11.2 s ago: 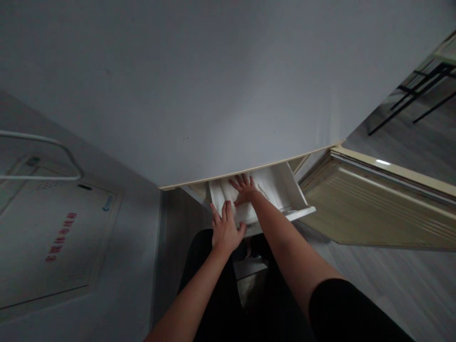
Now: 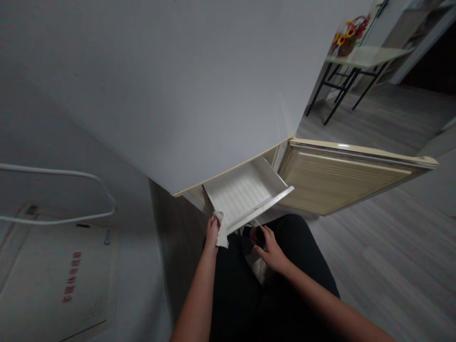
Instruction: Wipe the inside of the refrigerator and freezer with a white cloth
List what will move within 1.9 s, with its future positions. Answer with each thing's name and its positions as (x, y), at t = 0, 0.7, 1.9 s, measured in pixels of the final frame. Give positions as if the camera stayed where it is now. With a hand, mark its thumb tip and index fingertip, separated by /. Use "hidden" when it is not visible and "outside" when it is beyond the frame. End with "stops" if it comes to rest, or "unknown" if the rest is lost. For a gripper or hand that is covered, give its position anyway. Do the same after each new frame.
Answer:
white cloth: (222, 231) (236, 250) (232, 243)
white plastic freezer drawer: (245, 195) (245, 195) (232, 180)
left hand: (216, 213)/(219, 215) (229, 246)/(229, 241) (225, 243)/(224, 237)
right hand: (255, 247)/(259, 226) (244, 233)/(254, 212) (221, 199)/(222, 198)

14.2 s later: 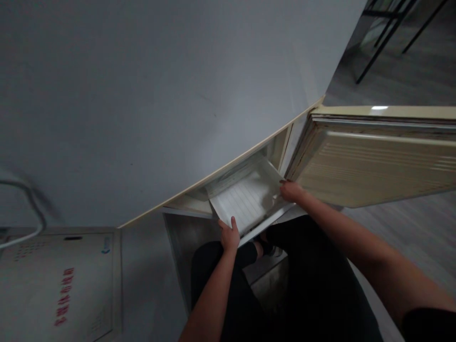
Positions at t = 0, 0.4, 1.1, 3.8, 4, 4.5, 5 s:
white cloth: (281, 193) (245, 227) (291, 202) hidden hidden (259, 230) (254, 219)
white plastic freezer drawer: (249, 200) (252, 197) (252, 197) (238, 186) stops
left hand: (232, 218)/(220, 220) (227, 220)/(219, 218) (254, 236)/(254, 221) (212, 232)/(210, 227) (215, 231)/(213, 226) (239, 228)/(239, 224) (248, 220)/(251, 223)
right hand: (283, 195)/(282, 197) (244, 251)/(240, 237) (273, 206)/(279, 196) unknown

